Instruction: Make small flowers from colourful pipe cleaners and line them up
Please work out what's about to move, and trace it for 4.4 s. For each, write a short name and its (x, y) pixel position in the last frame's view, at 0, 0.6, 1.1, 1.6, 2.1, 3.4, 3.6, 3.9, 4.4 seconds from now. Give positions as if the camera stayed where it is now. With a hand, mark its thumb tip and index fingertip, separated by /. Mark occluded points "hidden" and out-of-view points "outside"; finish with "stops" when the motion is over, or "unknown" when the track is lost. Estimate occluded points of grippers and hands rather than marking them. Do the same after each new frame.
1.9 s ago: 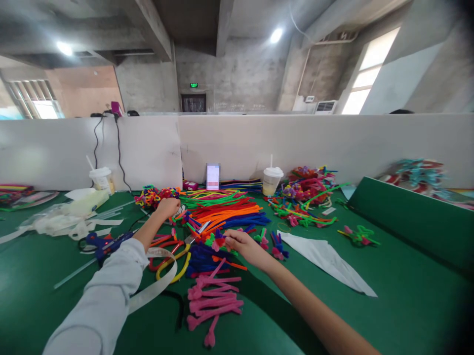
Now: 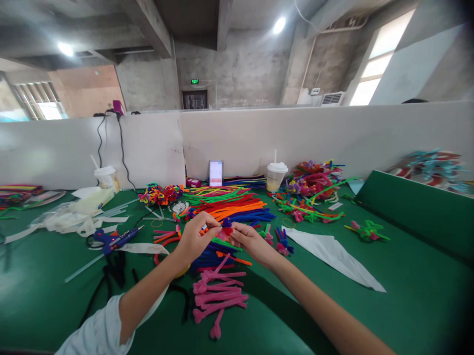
blue, pink and green pipe-cleaner flower: (226, 230) (226, 230) (227, 230) (227, 230) (228, 231) (296, 253) (299, 258) stops
left hand: (219, 227)/(218, 229) (216, 229)/(221, 229) (216, 230)/(223, 230) (215, 231)/(223, 231) (214, 229)/(220, 229) (202, 215)/(206, 216) (183, 195)/(186, 195) (163, 188)/(168, 186) (181, 208)/(185, 209)
right hand: (230, 230)/(229, 237) (230, 230)/(231, 238) (230, 230)/(232, 239) (230, 230)/(230, 237) (231, 231)/(229, 236) (301, 241)/(288, 238) (304, 230)/(292, 226) (271, 225)/(260, 226) (244, 233)/(238, 239)

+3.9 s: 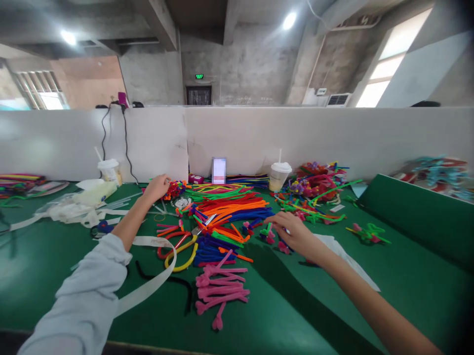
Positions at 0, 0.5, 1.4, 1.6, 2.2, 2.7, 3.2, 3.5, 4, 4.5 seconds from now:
blue hot glue gun: (106, 228) (106, 228) (106, 228) (106, 228) (106, 228) (117, 234) (118, 235) (118, 230) (169, 241) (187, 250)
orange and green pipe-cleaner flower: hidden (184, 207) (199, 209) (203, 210) (215, 219) (217, 228) (217, 226) (218, 225) (223, 228) (223, 231)
left hand: (167, 183)/(171, 181) (184, 203)/(188, 205) (206, 220)/(202, 220) (206, 216)/(211, 206) (146, 204)/(151, 205) (106, 228)/(123, 224) (108, 223)/(122, 224) (102, 217)/(120, 216) (151, 226)/(171, 227) (171, 233)/(183, 235)
right hand: (274, 223)/(264, 224) (248, 230)/(241, 236) (209, 220)/(208, 215) (215, 216)/(215, 222) (219, 220)/(220, 229) (222, 229)/(217, 232) (224, 228)/(218, 231) (226, 227)/(223, 232) (231, 226)/(227, 231) (229, 229)/(226, 236)

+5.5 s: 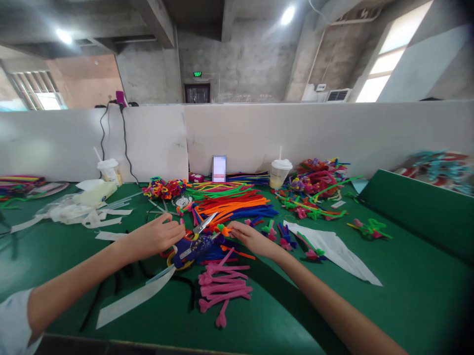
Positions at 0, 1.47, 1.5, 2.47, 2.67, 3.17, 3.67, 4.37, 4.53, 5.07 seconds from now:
blue hot glue gun: (192, 250) (192, 251) (192, 251) (190, 255) (184, 250) (124, 232) stops
orange and green pipe-cleaner flower: (224, 231) (223, 231) (223, 231) (222, 232) (225, 230) (228, 228) (233, 229) (235, 233) (234, 230) (235, 225)
right hand: (229, 229)/(228, 236) (229, 229)/(229, 237) (229, 229)/(229, 237) (229, 230)/(230, 238) (230, 229)/(232, 237) (233, 227)/(235, 235) (238, 227)/(243, 237) (241, 232)/(243, 242) (242, 230)/(243, 241) (240, 228)/(245, 237)

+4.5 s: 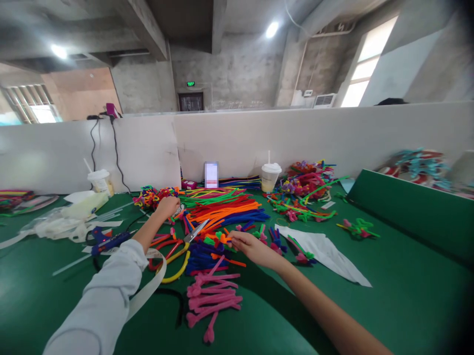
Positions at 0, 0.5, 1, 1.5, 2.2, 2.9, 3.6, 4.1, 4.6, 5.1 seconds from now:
orange and green pipe-cleaner flower: (222, 238) (222, 232) (222, 233) (222, 234) (222, 234) (221, 234) (222, 235) (240, 231) (256, 263) (259, 270)
left hand: (179, 204)/(180, 207) (211, 229)/(211, 234) (216, 234)/(216, 238) (216, 235)/(216, 239) (213, 238)/(218, 237) (214, 240)/(219, 238) (214, 241)/(219, 238) (206, 229)/(210, 229) (203, 227)/(207, 227) (194, 215)/(196, 215)
right hand: (229, 238)/(233, 248) (228, 235)/(233, 245) (227, 235)/(233, 245) (227, 236)/(232, 245) (228, 236)/(234, 246) (228, 236)/(234, 246) (227, 236)/(233, 247) (248, 225)/(243, 232) (261, 252)/(257, 257) (265, 249)/(253, 250)

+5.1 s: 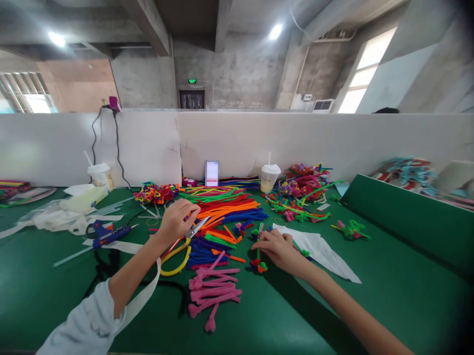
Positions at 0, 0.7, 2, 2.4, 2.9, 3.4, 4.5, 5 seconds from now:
pink and orange pipe-cleaner flower: hidden hidden (182, 214) (189, 215) (203, 217) (200, 221) (204, 228) (210, 226)
left hand: (198, 211)/(199, 211) (164, 192)/(164, 194) (178, 216)/(182, 217) (175, 219)/(179, 222) (200, 212)/(204, 207) (198, 213)/(197, 211) (90, 231)/(112, 224) (94, 234)/(112, 229)
right hand: (264, 246)/(252, 247) (239, 227)/(234, 232) (234, 230)/(228, 236) (234, 231)/(227, 237) (208, 222)/(204, 222) (204, 225)/(201, 229) (211, 232)/(207, 235) (217, 231)/(213, 235)

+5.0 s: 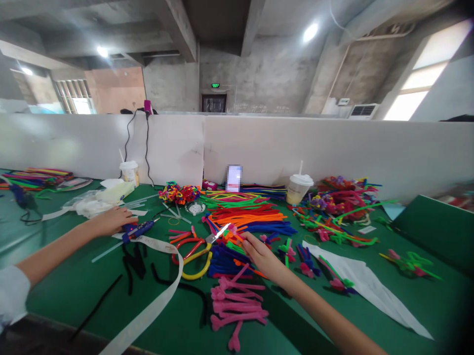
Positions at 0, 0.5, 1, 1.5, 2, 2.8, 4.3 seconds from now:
blue hot glue gun: (136, 231) (151, 223) (149, 223) (133, 215) (137, 210) (173, 239) (198, 255)
pink and orange pipe-cleaner flower: (234, 234) (233, 235) (192, 283) (175, 289) (192, 265) (228, 237) (228, 238)
long white paper strip: (176, 282) (187, 279) (187, 278) (183, 281) (199, 272) (199, 280) (199, 280)
black pipe cleaner: hidden hidden hidden (138, 234) (146, 226) (178, 270) (200, 289)
left hand: (122, 225)/(138, 222) (136, 216)/(150, 211) (133, 214)/(148, 211) (124, 207)/(137, 204) (123, 204)/(135, 199) (155, 223)/(173, 222) (180, 242)/(187, 241)
right hand: (243, 240)/(236, 243) (242, 237)/(237, 242) (211, 267)/(200, 271) (194, 276)/(185, 280) (209, 260)/(199, 264) (232, 233)/(230, 239) (234, 236)/(229, 241)

